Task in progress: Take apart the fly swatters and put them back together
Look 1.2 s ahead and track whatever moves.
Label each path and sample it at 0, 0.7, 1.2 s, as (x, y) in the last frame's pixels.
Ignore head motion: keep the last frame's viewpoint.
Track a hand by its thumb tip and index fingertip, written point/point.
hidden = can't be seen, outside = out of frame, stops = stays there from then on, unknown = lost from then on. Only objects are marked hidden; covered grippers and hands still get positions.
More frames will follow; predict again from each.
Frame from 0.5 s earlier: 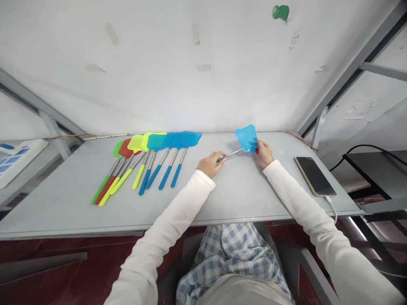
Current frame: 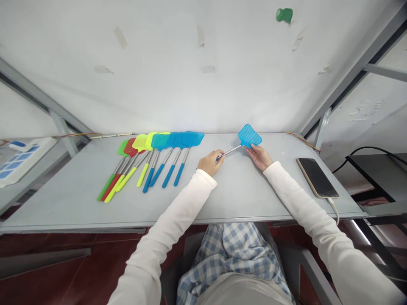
right hand: (250, 145)/(253, 144) (247, 149)/(251, 146) (259, 139)/(257, 137)

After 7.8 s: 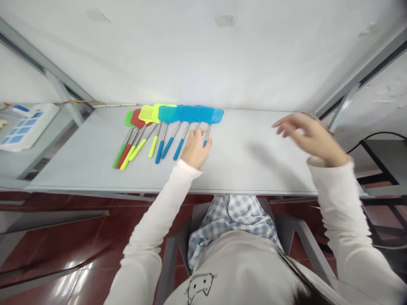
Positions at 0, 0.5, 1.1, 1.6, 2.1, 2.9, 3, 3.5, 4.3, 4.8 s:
blue mesh fly swatter head: (216, 116) (241, 141) (261, 120) (261, 126) (270, 115) (278, 122) (278, 122) (274, 116) (265, 126) (261, 129)
metal swatter handle with blue grip: (206, 140) (210, 139) (223, 133) (221, 134) (219, 127) (215, 130) (214, 132) (214, 128) (205, 130) (211, 125)
left hand: (210, 139)/(207, 132) (210, 140)/(217, 137) (237, 130)/(234, 129) (237, 134)/(235, 133) (228, 128)/(225, 128) (226, 132)/(223, 129) (227, 132)/(224, 131) (217, 129)/(214, 129) (211, 131)/(207, 131) (214, 128)/(217, 123)
right hand: (278, 131)/(271, 129) (241, 136)/(233, 128) (245, 128)/(241, 126) (243, 134)/(238, 131) (252, 126)/(249, 124) (251, 129)/(246, 128) (251, 130)/(246, 127) (263, 121)/(257, 121) (249, 133)/(248, 127) (257, 134)/(266, 121)

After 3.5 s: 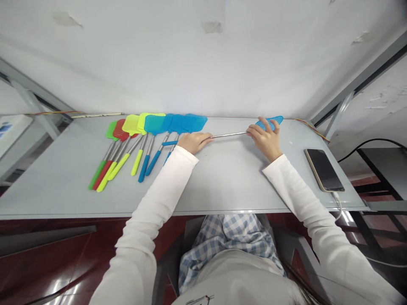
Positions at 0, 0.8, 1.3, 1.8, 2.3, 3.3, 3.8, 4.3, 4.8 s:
blue mesh fly swatter head: (269, 125) (260, 136) (256, 138) (256, 140) (256, 131) (254, 133) stops
metal swatter handle with blue grip: (205, 138) (196, 141) (202, 136) (205, 142) (196, 136) (194, 135) (192, 139) (195, 144) (195, 145)
left hand: (209, 139)/(207, 139) (202, 142)/(198, 141) (205, 139)/(209, 132) (219, 148)/(217, 143) (211, 139)/(206, 139) (212, 138)/(206, 137) (215, 141)/(207, 142) (217, 144)/(213, 139) (214, 144)/(216, 137)
right hand: (258, 130)/(252, 130) (244, 144)/(242, 137) (253, 143)/(262, 129) (253, 152)/(253, 135) (261, 135)/(255, 131) (256, 137)/(248, 134) stops

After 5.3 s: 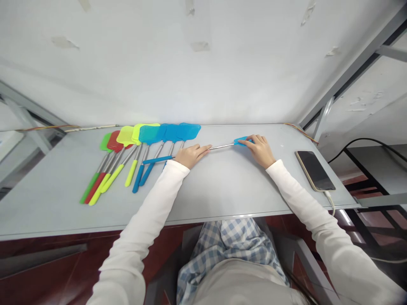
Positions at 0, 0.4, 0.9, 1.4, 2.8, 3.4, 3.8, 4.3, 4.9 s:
blue mesh fly swatter head: (245, 141) (245, 140) (245, 140) (244, 144) (245, 144) (248, 146) (254, 149) (253, 146) (257, 139)
metal swatter handle with blue grip: (189, 153) (189, 154) (189, 155) (186, 159) (190, 161) (189, 163) (189, 161) (188, 160) (181, 156)
left hand: (208, 151)/(209, 146) (209, 152)/(210, 146) (212, 152)/(214, 147) (225, 153)/(225, 148) (222, 155)/(221, 151) (224, 155)/(223, 152) (225, 156)/(223, 153) (225, 155)/(224, 151) (213, 147)/(211, 144)
right hand: (249, 144)/(238, 141) (248, 146)/(237, 142) (244, 147)/(236, 142) (243, 148)/(235, 147) (243, 149)/(235, 147) (239, 152)/(230, 149) (233, 155)/(229, 151) (236, 150)/(231, 150) (252, 142)/(245, 143)

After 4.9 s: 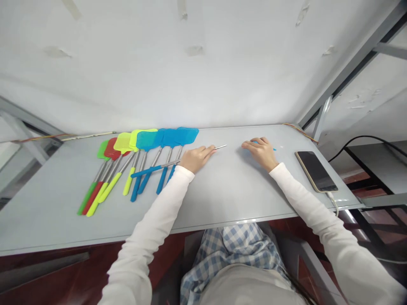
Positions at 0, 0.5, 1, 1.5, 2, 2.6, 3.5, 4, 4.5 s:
blue mesh fly swatter head: (257, 141) (255, 148) (250, 151) (249, 150) (248, 147) (247, 148) stops
left hand: (212, 151)/(210, 148) (221, 156)/(220, 153) (221, 157)/(224, 153) (215, 159)/(226, 153) (212, 160)/(222, 152) (213, 160)/(223, 153) (216, 161)/(225, 154) (218, 161)/(225, 155) (221, 160)/(224, 156)
right hand: (252, 145)/(244, 146) (235, 156)/(233, 152) (244, 157)/(254, 138) (243, 157)/(253, 131) (248, 146)/(249, 142) (247, 148)/(248, 143) (245, 151)/(252, 149) (244, 152)/(252, 151) (243, 152)/(250, 152)

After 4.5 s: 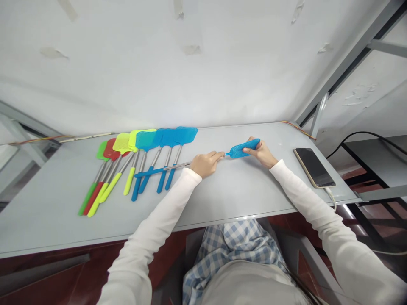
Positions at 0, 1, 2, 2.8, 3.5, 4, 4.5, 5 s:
blue mesh fly swatter head: (245, 148) (251, 141) (257, 136) (265, 135) (255, 143) stops
metal swatter handle with blue grip: (182, 165) (191, 166) (200, 161) (189, 157) (193, 159) (195, 160) (193, 160) (199, 159)
left hand: (220, 158)/(223, 154) (222, 157)/(224, 150) (219, 154)/(220, 151) (204, 151)/(205, 147) (210, 156)/(211, 153) (213, 158)/(214, 154) (212, 158)/(211, 156) (216, 157)/(212, 156)
right hand: (242, 149)/(248, 149) (236, 149)/(229, 149) (243, 141)/(237, 141) (260, 137)/(251, 136) (237, 152)/(236, 142) (242, 147)/(239, 148) (239, 153)/(237, 148) (241, 141)/(245, 155)

